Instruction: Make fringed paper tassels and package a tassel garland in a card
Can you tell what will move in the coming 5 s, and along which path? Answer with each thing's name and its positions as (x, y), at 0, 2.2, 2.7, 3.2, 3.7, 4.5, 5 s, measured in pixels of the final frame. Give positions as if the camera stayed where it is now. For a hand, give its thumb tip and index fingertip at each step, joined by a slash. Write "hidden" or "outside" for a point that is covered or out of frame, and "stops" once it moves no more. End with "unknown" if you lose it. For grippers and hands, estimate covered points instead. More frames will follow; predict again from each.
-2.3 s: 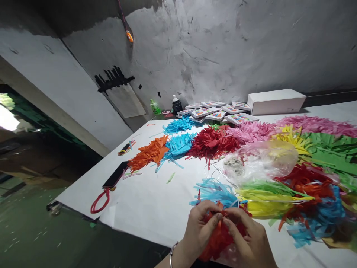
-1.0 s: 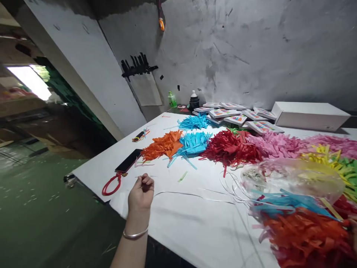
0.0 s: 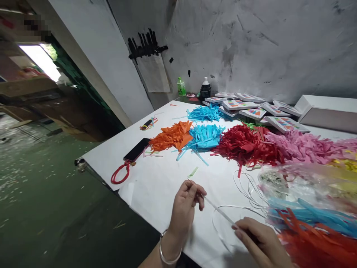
multicolored paper tassel garland: (318, 237) (318, 237) (288, 228) (274, 219) (256, 215) (254, 241) (249, 238)
white ribbon string: (223, 214) (252, 248) (243, 235) outside (226, 229) outside (197, 218)
right hand: (237, 230)/(234, 236) outside/(271, 263) outside outside outside outside outside

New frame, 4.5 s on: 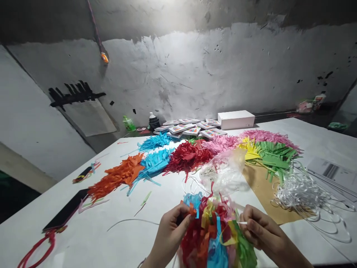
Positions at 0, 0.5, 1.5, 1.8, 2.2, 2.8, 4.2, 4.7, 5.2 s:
multicolored paper tassel garland: (215, 234) (206, 237) (209, 216) (212, 222) (212, 227) (212, 248) (203, 236) (185, 237) (207, 249)
white ribbon string: (231, 223) (127, 224) (144, 216) (151, 221) (156, 220) (150, 225) (153, 227) (195, 240) (245, 255)
left hand: (192, 213)/(193, 219) (189, 209)/(188, 218) (195, 235)/(202, 227) (208, 234)/(211, 236) outside/(216, 253) outside/(214, 257) (225, 256)/(217, 242) (180, 206)/(188, 212) (219, 234)/(225, 245)
right hand: (248, 219)/(248, 233) (230, 216)/(230, 227) (209, 236)/(210, 247) (218, 245)/(216, 255) (229, 249)/(225, 261) (229, 243)/(226, 261) (219, 241)/(217, 256) unknown

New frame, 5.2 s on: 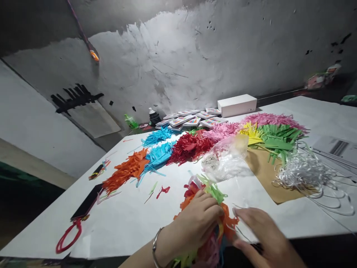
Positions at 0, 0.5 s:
multicolored paper tassel garland: (204, 227) (208, 245)
white ribbon string: (240, 231) (251, 222)
left hand: (215, 215)/(221, 223) (224, 243)/(224, 218)
right hand: (247, 236)/(244, 221) (213, 249)/(214, 246)

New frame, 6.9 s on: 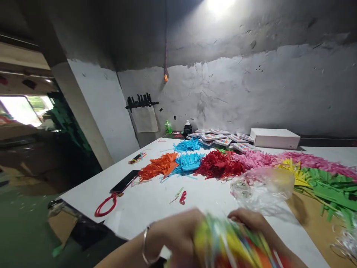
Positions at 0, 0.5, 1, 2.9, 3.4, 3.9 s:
multicolored paper tassel garland: (231, 244) (222, 234) (215, 227) hidden hidden (268, 235)
white ribbon string: (223, 242) (219, 241) (220, 211) hidden hidden hidden
white tassel bunting card package: hidden hidden hidden outside outside (294, 207)

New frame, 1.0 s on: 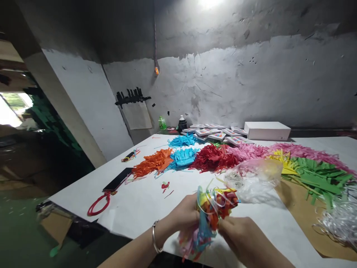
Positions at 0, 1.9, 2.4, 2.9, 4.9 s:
multicolored paper tassel garland: (206, 220) hidden hidden (248, 223) (248, 223)
white tassel bunting card package: hidden outside outside (280, 196) hidden
right hand: (223, 231)/(220, 239) outside outside (349, 240)/outside unknown

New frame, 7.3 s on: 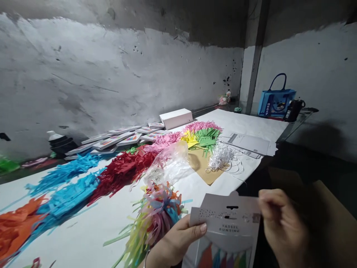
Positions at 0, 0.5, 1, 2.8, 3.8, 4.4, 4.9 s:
white tassel bunting card package: (226, 237) (219, 225) (178, 249) (178, 246) (168, 252) (168, 253) (172, 248)
left hand: (208, 229)/(215, 219) (197, 214)/(193, 195) (148, 266)/(161, 237) outside/(149, 243) (141, 258)/(142, 249) (146, 262)/(154, 243) (137, 253)/(148, 236)

